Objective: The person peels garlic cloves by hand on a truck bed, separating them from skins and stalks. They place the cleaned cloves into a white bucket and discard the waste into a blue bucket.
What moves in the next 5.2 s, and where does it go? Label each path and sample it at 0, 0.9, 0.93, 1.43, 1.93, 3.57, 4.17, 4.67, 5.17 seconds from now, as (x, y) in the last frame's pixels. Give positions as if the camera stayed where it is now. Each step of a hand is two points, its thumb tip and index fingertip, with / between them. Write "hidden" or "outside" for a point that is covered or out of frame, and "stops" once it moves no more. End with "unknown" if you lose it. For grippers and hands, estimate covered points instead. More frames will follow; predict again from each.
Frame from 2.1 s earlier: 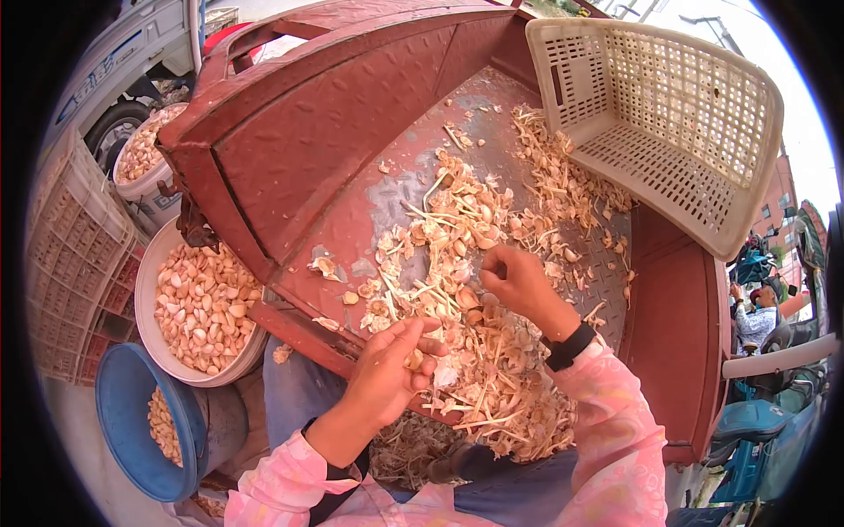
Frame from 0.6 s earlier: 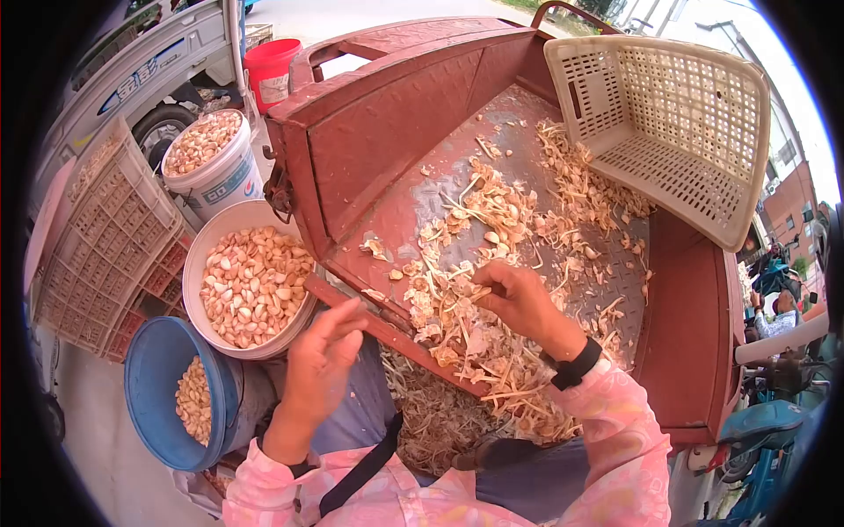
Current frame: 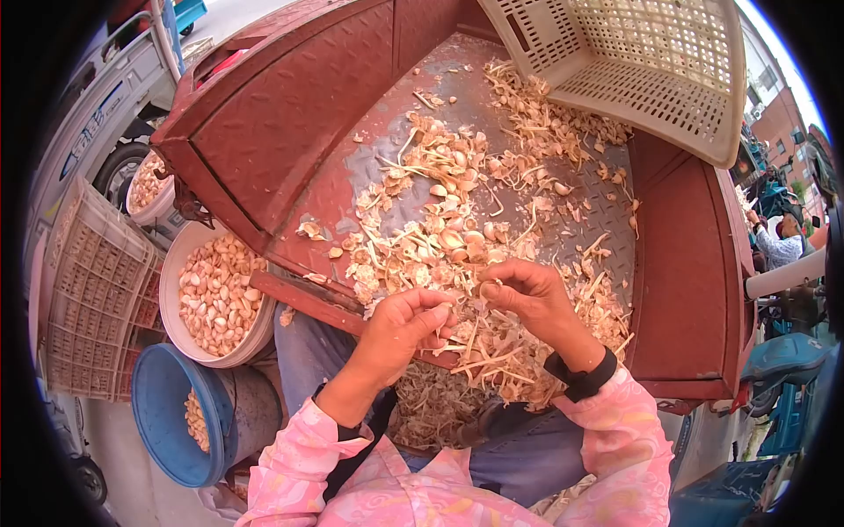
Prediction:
garlic clove: (473, 238) (473, 238) (473, 238) (476, 241) (477, 293) hidden (207, 317) hidden hidden
garlic clove: hidden hidden hidden hidden hidden hidden (501, 274) (448, 312) (455, 302)
left hand: (445, 308)/(454, 304) (225, 285)/(240, 286) (212, 290)/(219, 289) (200, 355)/(198, 340) (474, 273)/(483, 268) outside (195, 295)/(209, 289) (441, 308)/(451, 297) (441, 307)/(452, 292)
right hand: (480, 294)/(479, 284) (517, 259)/(514, 250) (513, 254)/(509, 245) (492, 241)/(486, 236) (488, 267)/(477, 263) (519, 259)/(510, 244) (502, 287)/(500, 271) (593, 507)/(571, 519) (548, 432)/(545, 420)

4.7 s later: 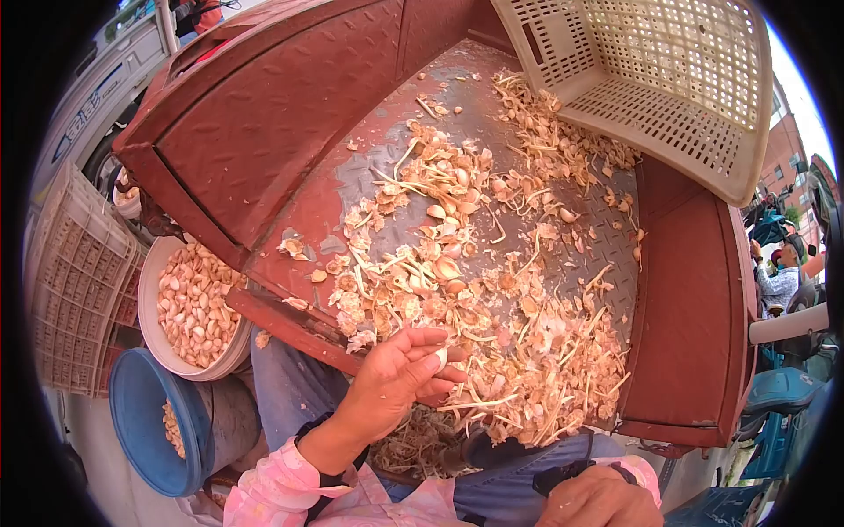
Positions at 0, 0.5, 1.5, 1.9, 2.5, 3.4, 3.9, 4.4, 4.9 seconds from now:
garlic clove: (440, 357) (448, 345) (439, 368) (433, 382) hidden hidden hidden hidden hidden
garlic clove: hidden hidden hidden hidden hidden hidden (464, 330) (456, 346) (197, 302)
left hand: (433, 355)/(445, 340) (433, 351)/(446, 333) (447, 314)/(434, 260) (446, 400)/(420, 296) unknown
right hand: outside (549, 526)/(547, 519) (572, 218)/(573, 206) (513, 292)/(512, 279) unknown

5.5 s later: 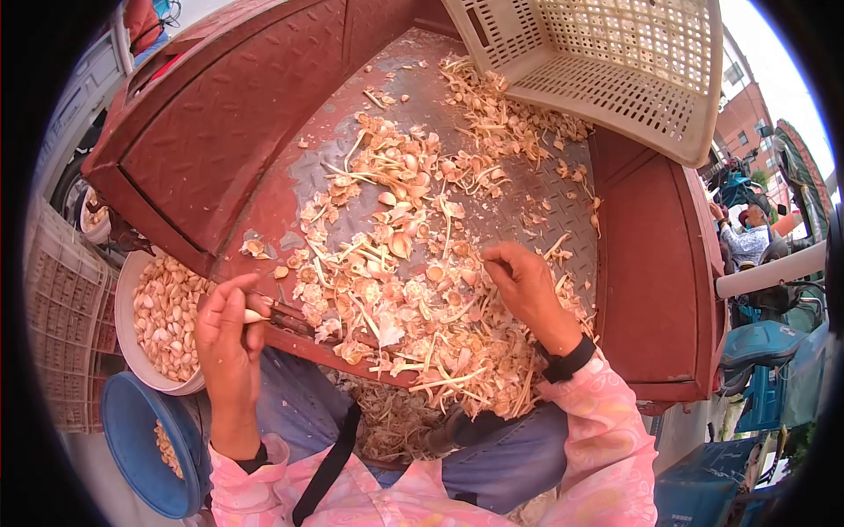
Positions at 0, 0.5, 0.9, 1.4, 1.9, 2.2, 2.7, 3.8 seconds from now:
garlic clove: hidden hidden hidden hidden hidden hidden (399, 297) (337, 307)
left hand: (240, 293)/(257, 281) (382, 292)/(388, 275) (437, 294)/(445, 277) (360, 329)/(387, 326) (155, 302)/(162, 289) (140, 337)/(144, 321) (199, 358)/(199, 334) (320, 299)/(332, 283)
right hand: (481, 269)/(480, 261) (475, 281)/(471, 271) (476, 285)/(476, 271) (382, 357)/(376, 343) (410, 323)/(396, 307) (385, 283)/(382, 268) (420, 314)/(413, 302) (442, 310)/(457, 306)

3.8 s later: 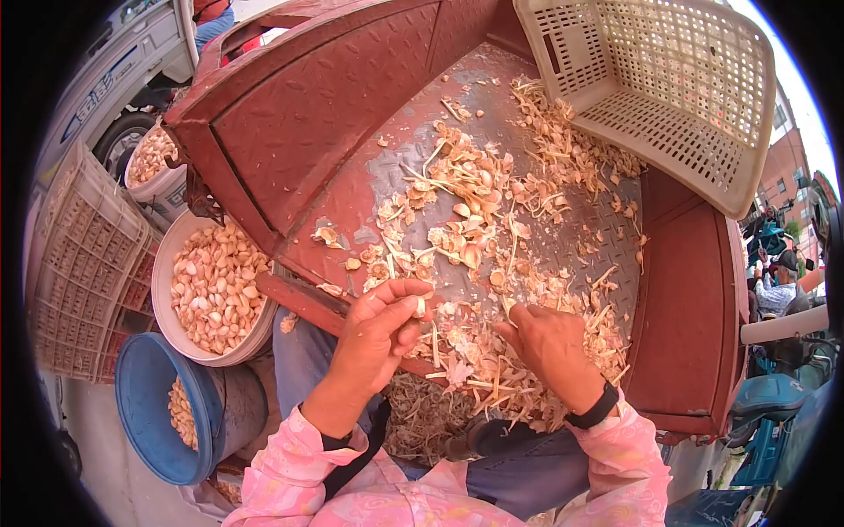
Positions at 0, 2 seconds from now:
left hand: (405, 297)/(417, 284) outside
right hand: (506, 323)/(520, 321) (493, 317)/(495, 300)

